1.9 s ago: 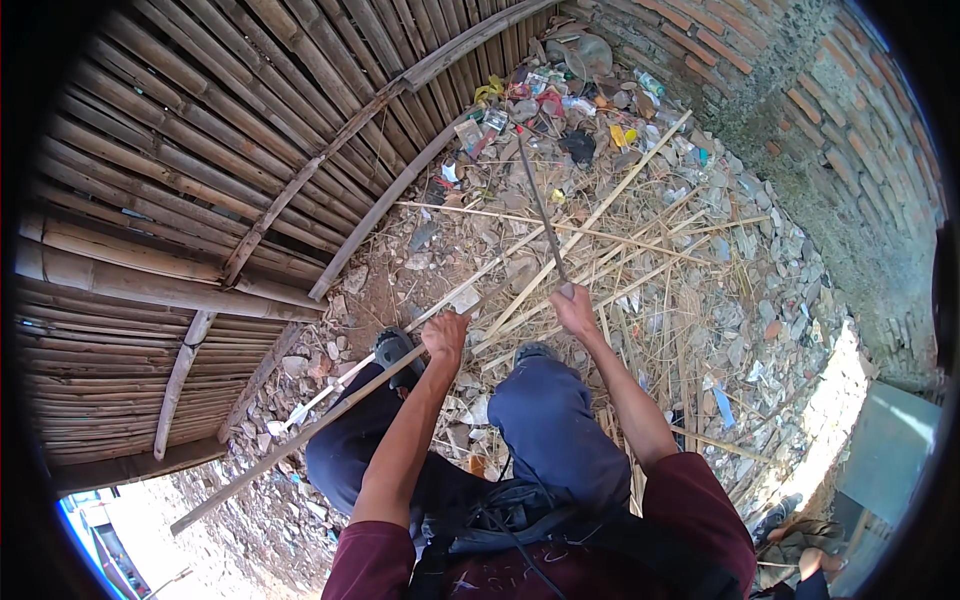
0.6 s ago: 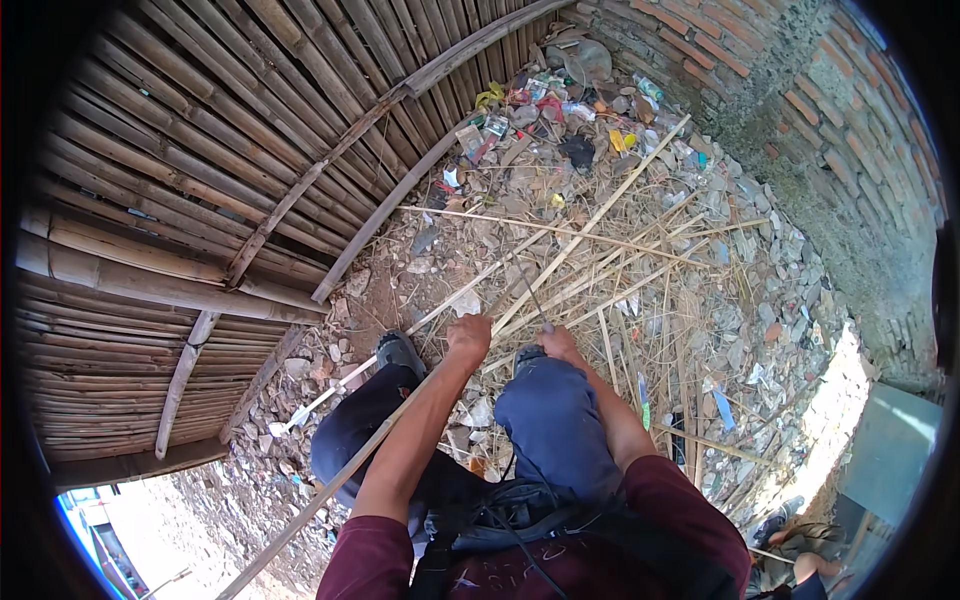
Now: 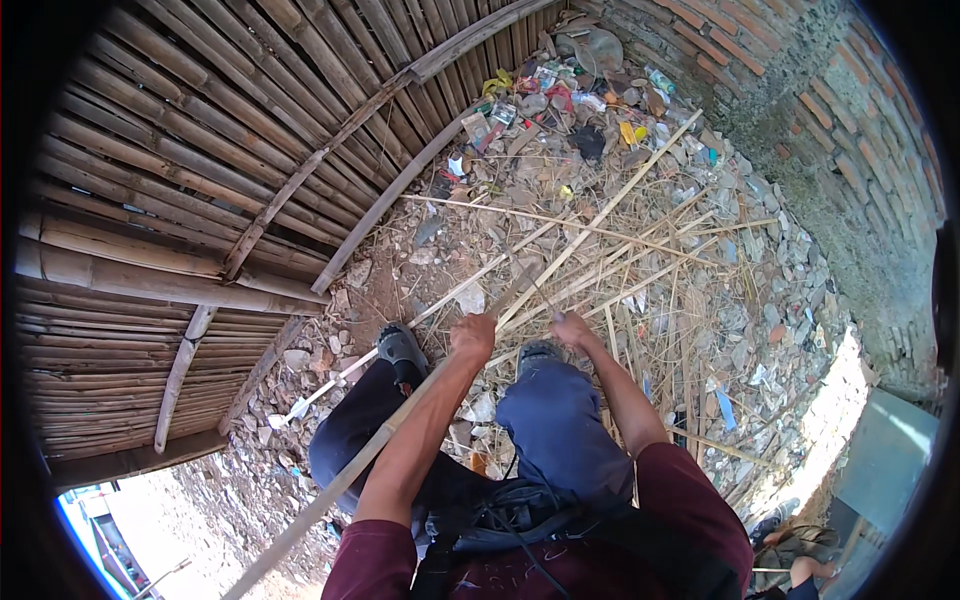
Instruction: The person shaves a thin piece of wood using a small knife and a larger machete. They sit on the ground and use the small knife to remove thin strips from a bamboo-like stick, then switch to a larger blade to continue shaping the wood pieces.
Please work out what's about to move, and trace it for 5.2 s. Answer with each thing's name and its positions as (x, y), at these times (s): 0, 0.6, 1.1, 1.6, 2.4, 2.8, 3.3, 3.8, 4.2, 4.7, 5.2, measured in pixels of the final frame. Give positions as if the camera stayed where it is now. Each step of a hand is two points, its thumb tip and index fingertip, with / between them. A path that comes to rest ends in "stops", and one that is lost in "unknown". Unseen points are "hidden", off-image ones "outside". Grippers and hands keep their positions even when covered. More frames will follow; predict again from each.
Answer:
long dark machete: (534, 285) (571, 211) (538, 234) (532, 280) (532, 281) (574, 190) (532, 278) (537, 235) (525, 279) (532, 275) (564, 256)
long split bamboo stick: (390, 427) (386, 423) (387, 416) (383, 427) (384, 429) (386, 425) (388, 420) (388, 422) (383, 419) (389, 412) (389, 401)
right hand: (556, 319)/(560, 323) (554, 291)/(557, 295) (559, 300)/(564, 305) (554, 327)/(557, 334) (553, 338)/(562, 338) (558, 282)/(565, 286) (554, 330)/(559, 337) (539, 309)/(544, 314) (547, 330)/(551, 335) (547, 330)/(560, 328) (557, 312)/(560, 315)

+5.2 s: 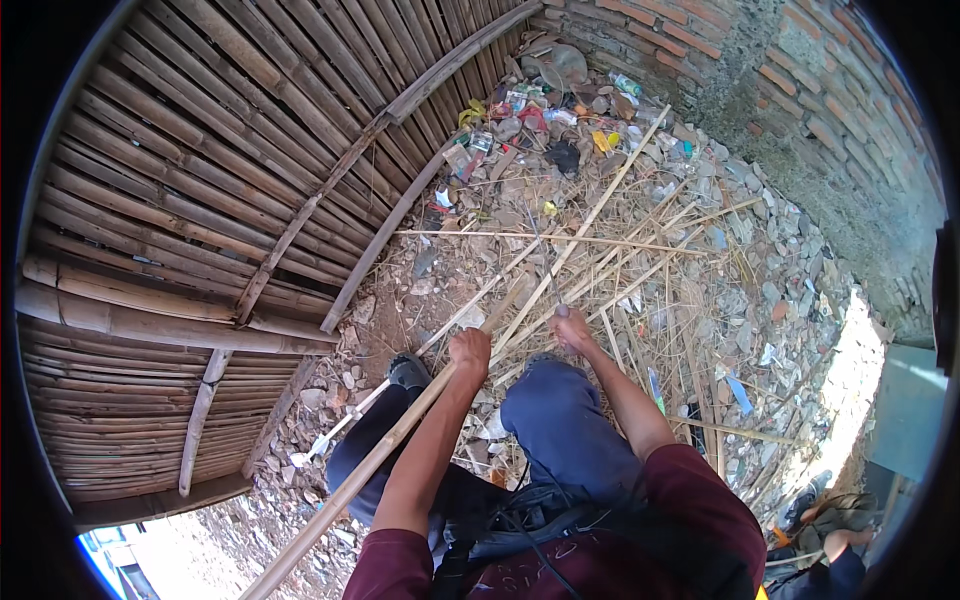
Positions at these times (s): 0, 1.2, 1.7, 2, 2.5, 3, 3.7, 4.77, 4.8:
long dark machete: (550, 270) (542, 286) (525, 297) (530, 248) (523, 299) (524, 307) (505, 225) (515, 292) (521, 291)
long split bamboo stick: (402, 429) (404, 446) (412, 451) (406, 446) (406, 447) (404, 451) (407, 448) (415, 457) (416, 452)
left hand: (490, 339)/(476, 340) (497, 336)/(487, 345) (495, 340)/(488, 347) (495, 339)/(489, 343) (493, 338)/(488, 341) (497, 337)/(491, 342) (494, 335)/(488, 346) (499, 341)/(492, 347) (503, 335)/(496, 341)
right hand: (551, 324)/(555, 326) (542, 329)/(548, 331) (544, 348)/(548, 351) (543, 307)/(548, 313) (547, 350)/(553, 351) (544, 342)/(550, 341) (534, 291)/(543, 292) (540, 328)/(546, 328) (549, 334)/(556, 333)

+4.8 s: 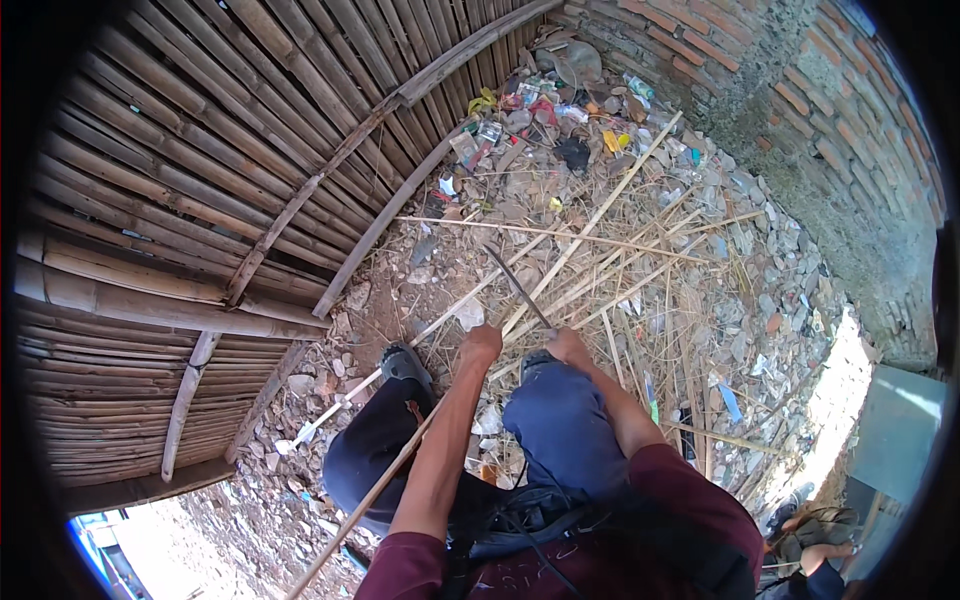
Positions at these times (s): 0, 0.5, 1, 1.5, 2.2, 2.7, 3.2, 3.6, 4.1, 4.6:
long dark machete: (521, 291) (526, 224) (526, 300) (569, 189) (540, 235) (522, 303) (549, 190) (502, 301) (545, 191) (524, 299)
left hand: (501, 334)/(492, 339) (490, 336)/(487, 339) (493, 340)/(484, 344) (498, 338)/(491, 342) (492, 348)/(489, 346) (493, 355)/(490, 354) stops
right hand: (546, 335)/(553, 334) (533, 316)/(540, 316) (539, 353)/(543, 358) (547, 294)/(557, 296) (544, 314)/(554, 312) (545, 358)/(542, 356) (545, 296)/(553, 296) (546, 353)/(548, 354) (540, 296)/(550, 300) (542, 351)/(545, 355)

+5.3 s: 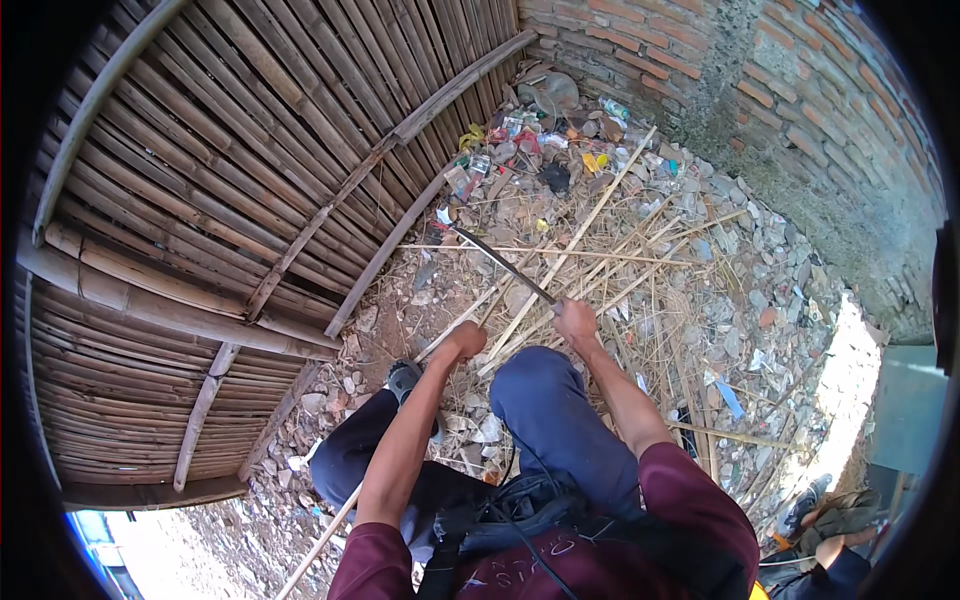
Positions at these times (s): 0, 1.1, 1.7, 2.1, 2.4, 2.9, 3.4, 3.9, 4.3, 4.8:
long dark machete: (513, 271) (552, 200) (552, 206) (546, 223) (536, 270) (524, 306) (509, 294) (513, 297) (517, 295) (475, 280)
long split bamboo stick: (357, 493) (409, 364) (408, 383) (443, 327) (379, 421) (411, 431) (422, 442) (425, 448) stops
left hand: (484, 332)/(473, 345) (436, 341)/(431, 355) (407, 329)/(428, 376) (448, 325)/(425, 327) (476, 335)/(443, 326) (487, 338)/(481, 340) stops
right hand: (559, 312)/(562, 307) (562, 307)/(577, 315) (557, 314)/(574, 323) (554, 311)/(566, 319) (554, 329)/(568, 338) (546, 356)/(557, 358) (537, 342)/(545, 340) (543, 337)/(547, 334) (534, 347)/(541, 344) (518, 329)/(521, 324)

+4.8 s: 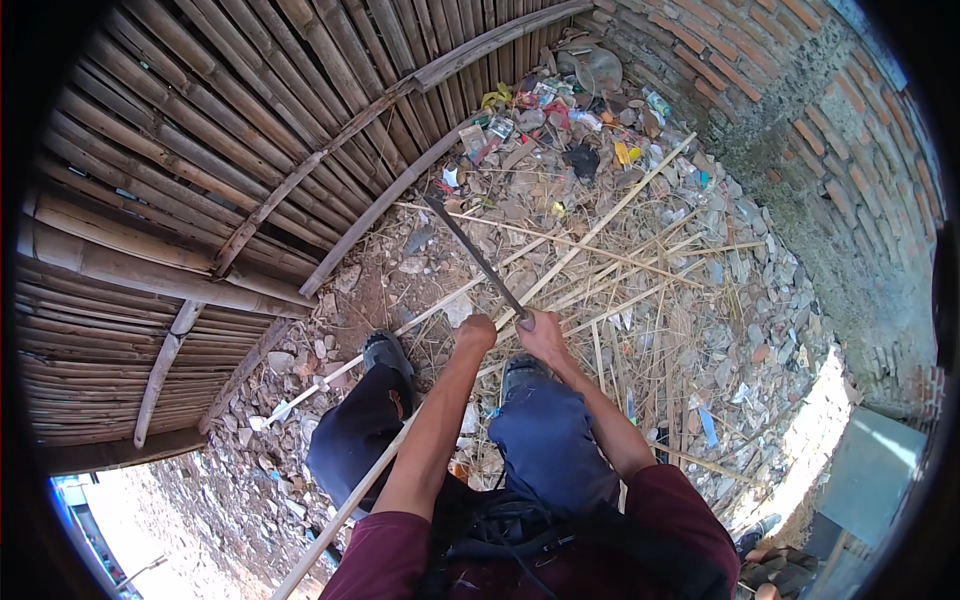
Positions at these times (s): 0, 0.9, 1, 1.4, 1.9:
long dark machete: (482, 261) (483, 265) (481, 262) (518, 292) (491, 273)
right hand: (521, 325)/(524, 320) (524, 328)/(528, 323) (522, 326)/(526, 322) (541, 338)/(544, 339) (531, 331)/(535, 326)

